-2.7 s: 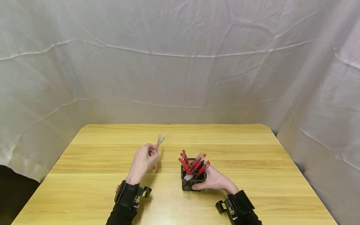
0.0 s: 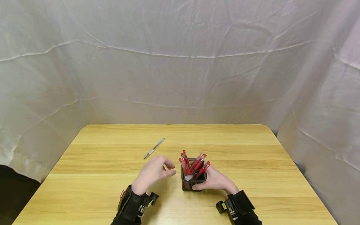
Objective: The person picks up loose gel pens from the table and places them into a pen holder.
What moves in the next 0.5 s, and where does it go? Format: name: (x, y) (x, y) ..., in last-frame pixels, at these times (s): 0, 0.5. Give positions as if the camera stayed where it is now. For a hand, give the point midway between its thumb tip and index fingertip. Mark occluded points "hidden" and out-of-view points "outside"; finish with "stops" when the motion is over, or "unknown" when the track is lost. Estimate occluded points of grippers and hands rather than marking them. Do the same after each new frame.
left hand: (176, 171) (172, 160)

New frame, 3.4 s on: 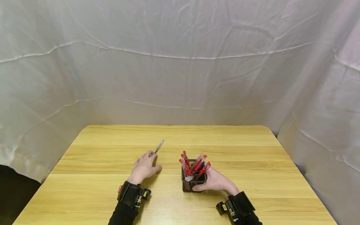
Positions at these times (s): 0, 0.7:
clear gel pen with black tip: (156, 151) (154, 165)

